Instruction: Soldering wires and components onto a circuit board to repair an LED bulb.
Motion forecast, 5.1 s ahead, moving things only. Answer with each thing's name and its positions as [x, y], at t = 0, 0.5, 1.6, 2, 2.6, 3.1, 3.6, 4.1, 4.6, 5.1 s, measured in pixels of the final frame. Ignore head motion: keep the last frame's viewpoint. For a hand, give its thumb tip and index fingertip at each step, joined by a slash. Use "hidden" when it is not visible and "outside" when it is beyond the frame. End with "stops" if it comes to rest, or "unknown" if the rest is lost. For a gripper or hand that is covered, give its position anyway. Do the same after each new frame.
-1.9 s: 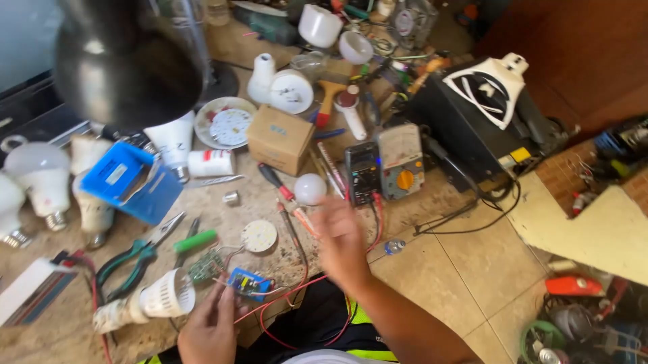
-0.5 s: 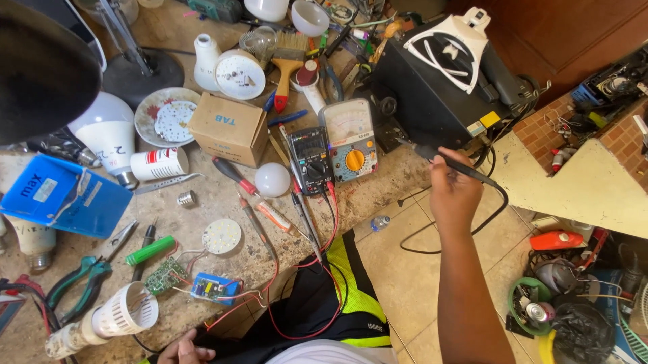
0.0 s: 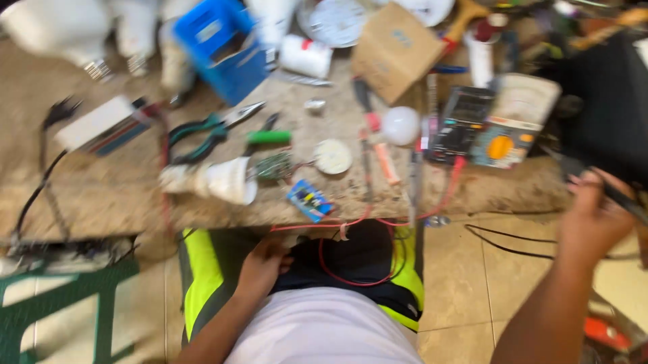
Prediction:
black soldering iron: [603, 186] hidden [307, 264] [300, 264] [320, 208] [358, 161] [314, 170] stops
thin solder wire: hidden hidden [278, 276] [274, 282] [275, 243] [223, 230] [234, 206] [239, 204] stops
left hand: [280, 251]/[284, 245] [261, 250]/[259, 251] [239, 268]/[237, 264] [244, 276]/[250, 260] [262, 250]/[265, 251] [219, 240]/[207, 236] [228, 222]/[227, 228] [234, 217]/[232, 224] stops

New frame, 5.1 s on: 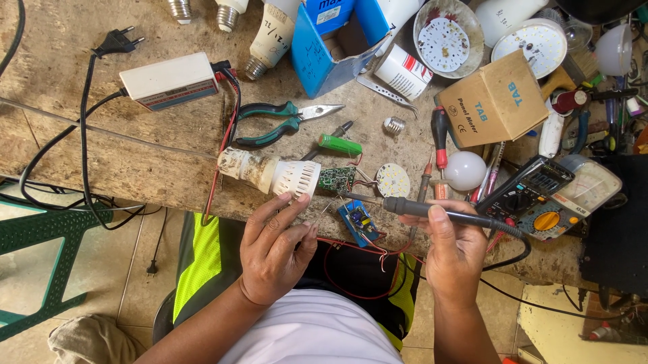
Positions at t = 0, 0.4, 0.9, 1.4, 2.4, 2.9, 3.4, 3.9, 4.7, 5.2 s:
black soldering iron: [422, 209] [423, 210] [422, 209] [423, 210] [420, 208] [430, 199] stops
thin solder wire: [321, 215] [321, 216] [320, 216] [321, 216] [319, 216] [325, 206] [328, 202] stops
left hand: [314, 228]/[307, 233] [314, 229]/[307, 233] [313, 229]/[307, 233] [313, 230]/[308, 232] [313, 227]/[308, 229] [323, 211]/[318, 217] [325, 206]/[320, 213] [325, 204]/[321, 210] [326, 200]/[322, 206] [327, 199]/[323, 206]
right hand: [439, 211]/[433, 206] [439, 212]/[432, 206] [438, 212]/[432, 207] [439, 213]/[432, 207] [437, 211]/[431, 206] [446, 202]/[442, 196] [443, 202]/[438, 196] [444, 201]/[435, 190] stops

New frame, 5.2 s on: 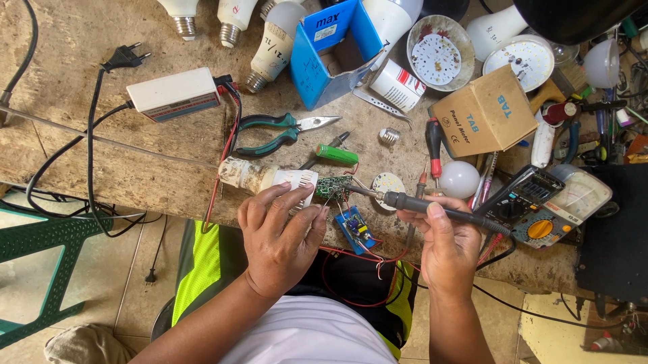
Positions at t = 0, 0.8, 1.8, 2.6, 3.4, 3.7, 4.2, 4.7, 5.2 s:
black soldering iron: [421, 205] [430, 203] outside [518, 284] [432, 280] [407, 284] [409, 263] [409, 271] [401, 280]
thin solder wire: [325, 205] [327, 207] hidden [293, 234] hidden hidden [268, 234] [265, 219] [265, 225]
white vented bulb housing in socket: [270, 181] [273, 182] [308, 197] stops
left hand: [324, 207]/[319, 214] [323, 212]/[320, 215] [311, 247]/[306, 246] [306, 251]/[310, 240] [342, 175]/[338, 169] [334, 170]/[329, 167] [337, 178]/[335, 169] [335, 175]/[327, 172] [332, 179]/[329, 177]
right hand: [436, 209]/[429, 197] [446, 206]/[438, 194] outside [514, 301]/[537, 288] [419, 290]/[434, 273] [402, 292]/[415, 277] [405, 271]/[418, 258] [405, 280]/[418, 266] [396, 286]/[410, 275]

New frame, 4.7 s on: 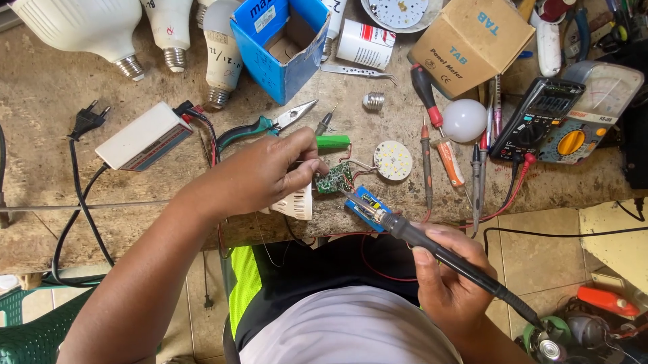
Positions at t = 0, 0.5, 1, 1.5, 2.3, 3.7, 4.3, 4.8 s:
black soldering iron: [425, 243] [420, 254] [413, 260] [409, 265] [411, 268] [404, 257] [418, 244] [438, 236]
thin solder wire: [261, 238] [263, 244] [275, 232] [276, 236] [273, 230] [270, 229] [271, 230] [276, 242]
left hand: [317, 170]/[308, 170] [315, 176]/[312, 174] [329, 157]/[319, 155] [331, 175]/[328, 179] [330, 173]/[322, 174] [326, 173]/[318, 169] [324, 173]/[315, 169] [305, 164]/[304, 157]
right hand: [423, 253]/[433, 235] [416, 262]/[428, 245] [404, 266]/[417, 249] [402, 274]/[413, 255] [404, 277]/[417, 258] [391, 258]/[403, 243] [406, 251]/[419, 235] [430, 250]/[445, 227]

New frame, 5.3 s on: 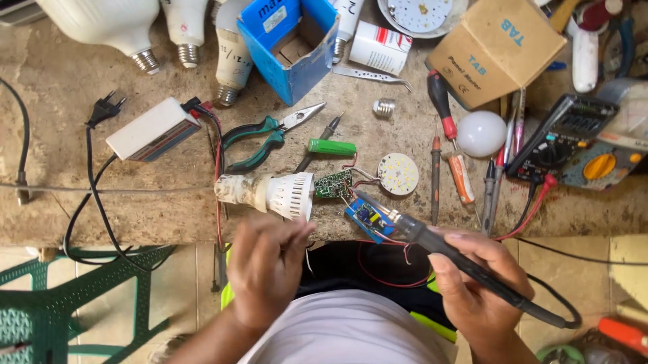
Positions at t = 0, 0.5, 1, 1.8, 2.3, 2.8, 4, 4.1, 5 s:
black soldering iron: [443, 250] [442, 143] [428, 164] [375, 165] [359, 180] [357, 188] [444, 175] [428, 191] [397, 214]
thin solder wire: [308, 258] hidden hidden hidden [339, 259] [324, 238] [314, 219] stops
green circuit board: [333, 185] [333, 185] [329, 189] [323, 197] [327, 198] [325, 204] [320, 197] stops
white vented bulb housing in socket: [270, 193] [270, 193] [261, 181] [265, 187] stops
left hand: [310, 227]/[301, 223] [323, 251]/[303, 253] [317, 193]/[292, 223] [315, 214]/[309, 242] [332, 227]/[328, 243] [315, 255]/[317, 261] [321, 235]/[319, 241] [317, 234]/[314, 243] [314, 238]/[312, 236]
right hand: [437, 257]/[450, 240] [432, 183]/[433, 174] [399, 205]/[410, 195] [351, 214]/[354, 187] [359, 231]/[348, 203] [363, 234]/[347, 210] [462, 199]/[460, 162] [436, 208]/[438, 182] [401, 228]/[403, 213]

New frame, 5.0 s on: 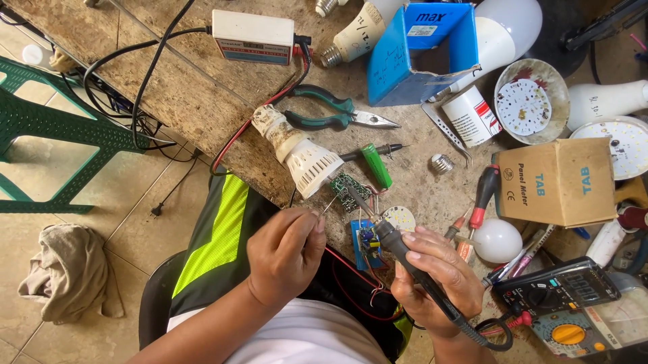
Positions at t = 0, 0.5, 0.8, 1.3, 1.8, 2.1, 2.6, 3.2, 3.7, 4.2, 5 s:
black soldering iron: [403, 253] [396, 250] [391, 246] [389, 246] [389, 246] [389, 246] [389, 246] [394, 249] stops
left hand: [318, 222]/[316, 220] [314, 208]/[311, 215] stops
right hand: [398, 267]/[410, 256] [391, 262]/[399, 251] [386, 260]/[393, 248] [385, 256]/[392, 244] [384, 257]/[392, 244] [384, 255]/[391, 244] [383, 258]/[392, 244] [388, 262]/[399, 249] [390, 268]/[397, 256] [384, 267]/[391, 254] [390, 268]/[399, 256]

